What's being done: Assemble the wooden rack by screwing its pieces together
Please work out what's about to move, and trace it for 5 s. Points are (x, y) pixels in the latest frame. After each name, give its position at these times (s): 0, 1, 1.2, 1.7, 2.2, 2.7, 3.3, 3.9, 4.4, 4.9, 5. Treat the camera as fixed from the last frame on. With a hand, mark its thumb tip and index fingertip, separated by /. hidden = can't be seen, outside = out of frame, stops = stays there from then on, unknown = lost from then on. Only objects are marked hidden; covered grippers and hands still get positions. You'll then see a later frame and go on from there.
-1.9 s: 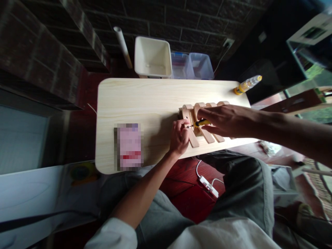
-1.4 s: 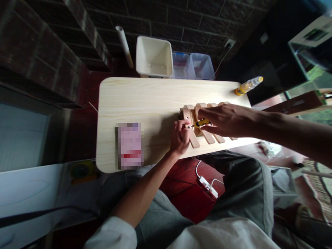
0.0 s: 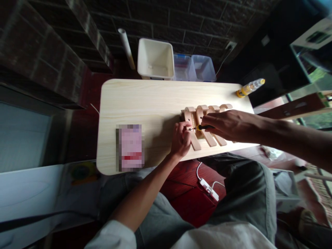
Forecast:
yellow and black screwdriver: (201, 127) (201, 126) (201, 126) (201, 126) (202, 125) (205, 123) (208, 126) (208, 130) (212, 131) (219, 134) (219, 134)
left hand: (186, 131)/(190, 127) (186, 131)/(190, 127) (186, 130)/(190, 127) (186, 130)/(190, 127) (186, 129)/(190, 126) (192, 132)/(193, 128) (191, 130)/(195, 130) (193, 132)/(197, 131) (198, 143)/(200, 136) (206, 147)/(204, 141) (207, 147)/(204, 141)
right hand: (206, 128)/(202, 127) (205, 127)/(203, 126) (205, 127)/(202, 124) (206, 127)/(201, 127) (206, 128)/(196, 120) (209, 124)/(203, 116) (219, 128)/(213, 118) (219, 132)/(218, 118) (223, 132)/(221, 117) (227, 135)/(224, 121) (227, 135)/(224, 121)

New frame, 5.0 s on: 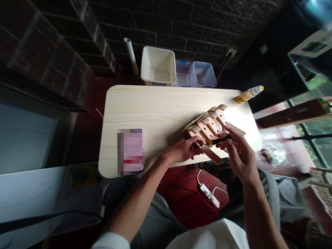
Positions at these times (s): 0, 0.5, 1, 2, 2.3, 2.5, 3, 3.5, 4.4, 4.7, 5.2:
right hand: (226, 142)/(223, 128) (221, 144)/(222, 129) (222, 145)/(224, 128) (228, 143)/(227, 132) (232, 141)/(227, 134) (228, 142)/(227, 135) (222, 148)/(218, 139) (216, 144)/(215, 145) (215, 143)/(216, 145) unknown

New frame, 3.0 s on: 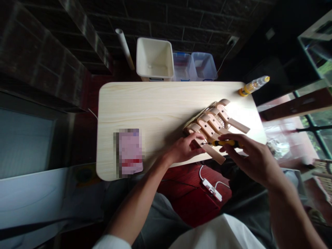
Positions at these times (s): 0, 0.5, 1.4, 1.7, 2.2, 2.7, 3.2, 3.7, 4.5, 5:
right hand: (225, 148)/(220, 139) (218, 144)/(217, 144) (217, 143)/(218, 145) unknown

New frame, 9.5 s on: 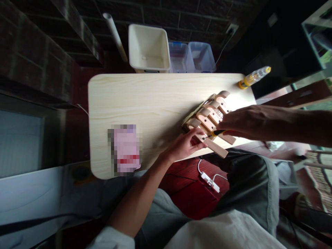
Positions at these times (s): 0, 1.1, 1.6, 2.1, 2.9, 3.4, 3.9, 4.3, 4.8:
right hand: (227, 127)/(216, 128) (224, 133)/(219, 132) (225, 132)/(220, 130) (222, 135)/(217, 128) (223, 133)/(220, 129) (222, 132)/(222, 130) (226, 131)/(217, 132) (222, 134)/(222, 134) (222, 133)/(220, 131)

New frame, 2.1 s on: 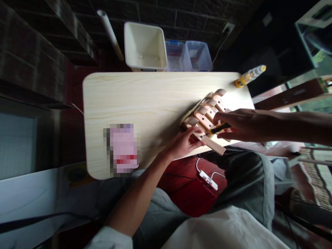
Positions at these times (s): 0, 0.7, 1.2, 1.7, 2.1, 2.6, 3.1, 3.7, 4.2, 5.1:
wooden slatted rack: (207, 116) (207, 116) (207, 116) (207, 116) (207, 116) (207, 116) (207, 115) (207, 116) (207, 115) (215, 123)
left hand: (205, 145)/(202, 134) (205, 144)/(201, 134) (204, 145)/(202, 134) (204, 145)/(201, 134) (205, 145)/(201, 135) (204, 144)/(201, 134) (205, 144)/(202, 133) (205, 144)/(202, 133) (205, 144)/(201, 134) (202, 152)/(193, 135)
right hand: (219, 133)/(214, 126) (219, 131)/(217, 127) (219, 129)/(218, 128) (222, 129)/(214, 130) (218, 132)/(218, 131) (218, 131)/(217, 129) (222, 130)/(218, 130) (219, 129)/(216, 125) (217, 131)/(218, 131) (224, 133)/(215, 127)

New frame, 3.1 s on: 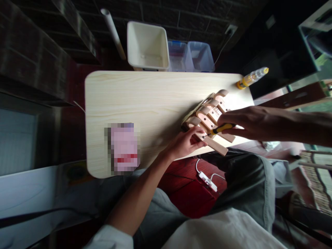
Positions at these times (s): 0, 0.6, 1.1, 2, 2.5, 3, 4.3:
wooden slatted rack: (209, 116) (209, 117) (209, 116) (217, 124) (217, 126) (213, 142) (201, 146)
yellow and black screwdriver: (218, 129) (218, 129) (218, 130) (221, 136) (212, 128) (203, 121) hidden
left hand: (207, 145)/(203, 134) (207, 145)/(203, 134) (206, 145)/(203, 135) (203, 153)/(194, 135) (210, 146)/(199, 119) (197, 137)/(188, 124) (182, 136)/(180, 127)
right hand: (224, 131)/(220, 131) (222, 130)/(218, 126) (219, 133)/(220, 132) (226, 134)/(218, 128) (223, 134)/(216, 127) (200, 132)/(198, 120) (193, 119)/(192, 109)

